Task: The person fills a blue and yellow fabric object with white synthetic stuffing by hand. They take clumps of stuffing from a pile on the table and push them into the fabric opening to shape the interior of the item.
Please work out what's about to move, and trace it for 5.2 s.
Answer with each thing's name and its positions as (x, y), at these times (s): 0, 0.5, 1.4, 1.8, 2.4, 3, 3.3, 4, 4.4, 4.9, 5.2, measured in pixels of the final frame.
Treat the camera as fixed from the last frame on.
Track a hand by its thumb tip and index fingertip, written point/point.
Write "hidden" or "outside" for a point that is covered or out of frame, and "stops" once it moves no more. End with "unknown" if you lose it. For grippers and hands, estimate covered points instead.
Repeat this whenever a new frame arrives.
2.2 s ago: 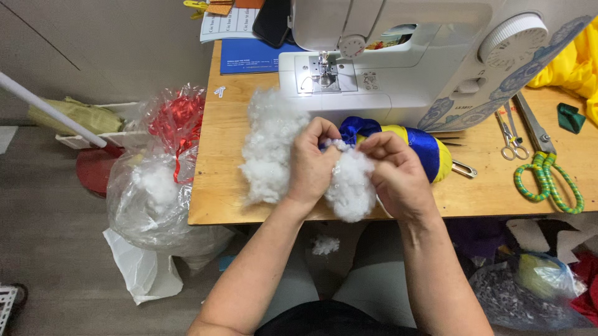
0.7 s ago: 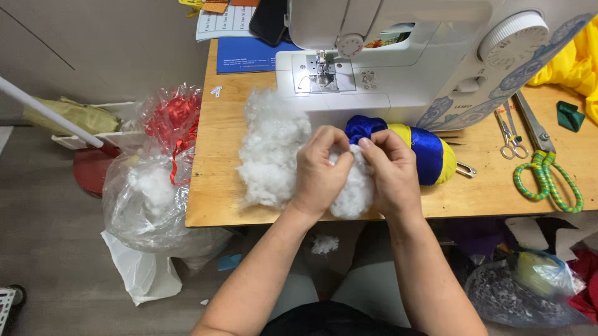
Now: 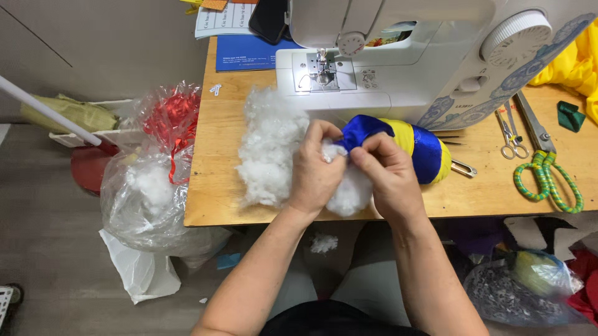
blue and yellow fabric toy: (402, 147) (413, 149) (401, 156) (409, 152) (410, 151) (399, 152) (410, 147) (412, 141) (404, 144) (406, 144) (399, 143)
small clump of white stuffing: (349, 184) (349, 172) (343, 187) (347, 176) (354, 177) (343, 185) (358, 181) (362, 168) (357, 183) (359, 174) (354, 173)
left hand: (338, 154)/(338, 137) (347, 154)/(319, 122) (357, 152)/(339, 147) (363, 163)/(354, 132) (349, 163)/(358, 150) (334, 147)/(339, 136) (354, 155)/(363, 147) (344, 150)/(345, 116) (352, 156)/(353, 140) (347, 154)/(358, 127) (353, 156)/(349, 139)
right hand: (356, 148)/(361, 156) (379, 136)/(376, 148) (359, 154)/(365, 167) (369, 144)/(376, 156) (381, 143)/(377, 154) (354, 150)/(357, 160) (381, 135)/(378, 146) (397, 132)/(391, 141) (382, 139)/(378, 152) (384, 141)/(380, 152) (377, 142)/(373, 154)

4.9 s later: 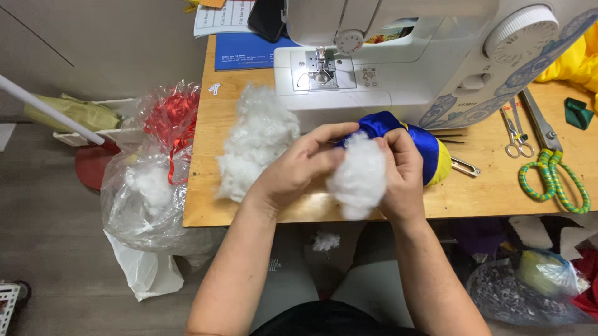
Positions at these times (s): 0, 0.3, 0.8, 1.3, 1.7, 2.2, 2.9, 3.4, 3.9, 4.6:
blue and yellow fabric toy: (406, 145) (399, 143) (400, 145) (392, 153) (405, 147) (400, 144) (403, 146) (394, 148) (397, 145) (401, 145)
small clump of white stuffing: (358, 175) (352, 174) (345, 175) (335, 187) (356, 169) (348, 157) (359, 169) (348, 171) (344, 164) (351, 166)
left hand: (345, 155)/(356, 127) (352, 157)/(347, 139) (337, 160)/(352, 137) (342, 151)/(337, 143) (363, 194)/(358, 127) (339, 156)/(345, 141) (351, 162)/(355, 151) (342, 152)/(351, 132) (342, 154)/(340, 142) (359, 156)/(354, 152)
right hand: (384, 141)/(379, 152) (376, 142)/(372, 155) (370, 146)/(369, 158) (349, 158)/(352, 171) (375, 139)/(373, 153) (374, 148)/(372, 160) (374, 144)/(372, 157) (365, 151)/(365, 163) (364, 149)/(365, 163) (373, 138)/(373, 153)

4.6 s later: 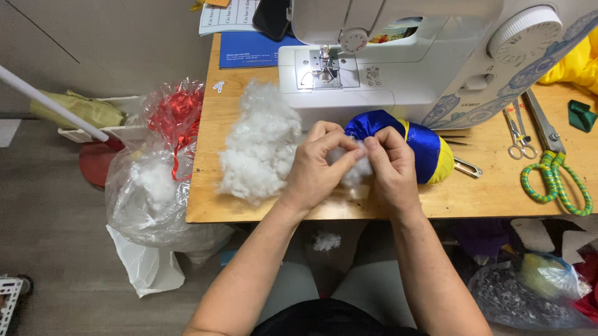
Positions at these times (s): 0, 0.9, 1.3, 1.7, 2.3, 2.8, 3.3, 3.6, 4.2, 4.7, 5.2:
blue and yellow fabric toy: (404, 144) (400, 145) (399, 146) (400, 144) (391, 157) (377, 150) (380, 146) (382, 159) (396, 175) (403, 180) (397, 174)
small clump of white stuffing: (353, 164) (346, 155) (342, 155) (352, 148) (353, 166) (355, 183) hidden hidden hidden hidden hidden
left hand: (361, 154)/(357, 150) (342, 161)/(346, 135) (337, 154)/(342, 140) (352, 156)/(342, 134) (338, 151)/(340, 139) (342, 176)/(333, 162) (383, 193)/(377, 182) (411, 218)/(403, 209) (413, 163)/(405, 144) (418, 139)/(411, 155) (384, 118)/(382, 137)
right hand: (376, 136)/(376, 152) (371, 143)/(371, 157) (362, 150)/(364, 163) (376, 140)/(373, 152) (337, 170)/(345, 182) (375, 161)/(380, 176) (376, 159)/(396, 162) (382, 169)/(388, 149) (400, 190)/(405, 172) (396, 169)/(412, 165) (396, 169)/(403, 150)

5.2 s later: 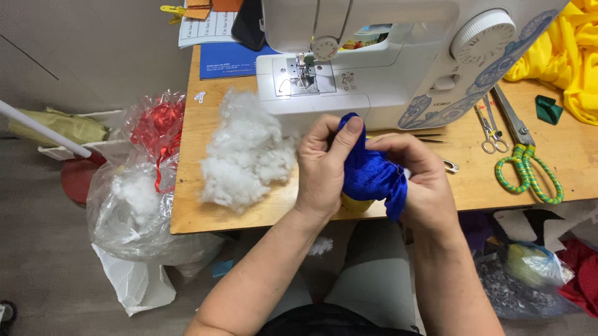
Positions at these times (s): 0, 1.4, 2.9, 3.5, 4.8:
blue and yellow fabric toy: (370, 172) (388, 140) (363, 136) (375, 155) (372, 159)
left hand: (354, 119)/(354, 137) (390, 172)/(381, 177) (382, 169)/(374, 180) (406, 196)/(401, 183) (360, 102)/(352, 106)
right hand: (369, 167)/(375, 149) (380, 151)/(402, 148) (381, 173)/(380, 133) (378, 166)/(386, 148) (376, 165)/(379, 138)

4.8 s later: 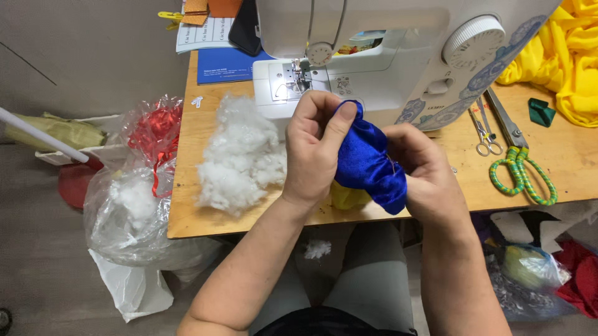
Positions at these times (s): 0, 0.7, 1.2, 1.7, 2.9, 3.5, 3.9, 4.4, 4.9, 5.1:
blue and yellow fabric toy: (364, 162) (368, 165) (370, 158) (372, 160) (368, 170) (348, 166) (354, 165) (369, 170) (357, 167) (355, 167)
left hand: (351, 106)/(343, 111) (365, 118)/(362, 121) (364, 130)/(361, 132) (369, 127)/(367, 129) (397, 212)/(401, 210) (341, 172)/(301, 130) (365, 191)/(354, 150) (368, 196)/(371, 143) (376, 195)/(374, 193) (378, 197)/(376, 201)
right hand: (369, 167)/(371, 141) (350, 173)/(349, 135) (365, 168)/(358, 142) (365, 150)/(361, 132) (402, 154)/(380, 131) (359, 184)/(368, 158) (355, 167)/(363, 151) (369, 170)/(383, 150) (361, 177)/(365, 149) (364, 169)/(370, 156)

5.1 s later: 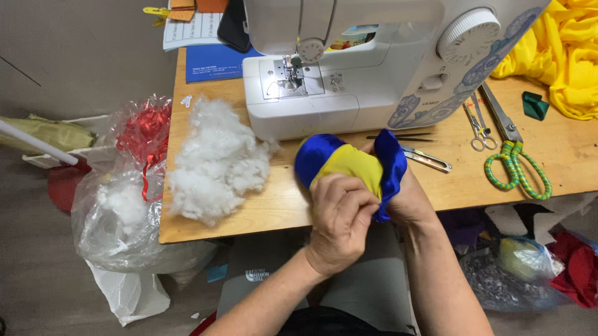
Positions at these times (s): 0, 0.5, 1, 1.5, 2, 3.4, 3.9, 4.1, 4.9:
blue and yellow fabric toy: (351, 169) (357, 178) (365, 176) (352, 174) (358, 174) (359, 176) (356, 178) (353, 182) (423, 185)
left hand: (375, 200)/(374, 204) (339, 185)/(313, 155) (363, 193)/(328, 144) (343, 161)/(311, 129) (348, 184)/(305, 153) (354, 210)/(346, 145) (353, 211)/(344, 150) (352, 214)/(344, 151) (348, 193)/(355, 172)
right hand: (361, 170)/(366, 156) (366, 174)/(361, 153) (342, 180)/(339, 134) (345, 192)/(350, 140) (368, 175)/(362, 144) (361, 176)/(364, 151) (362, 173)/(367, 159) (366, 166)/(364, 159) (473, 127)/(443, 153)

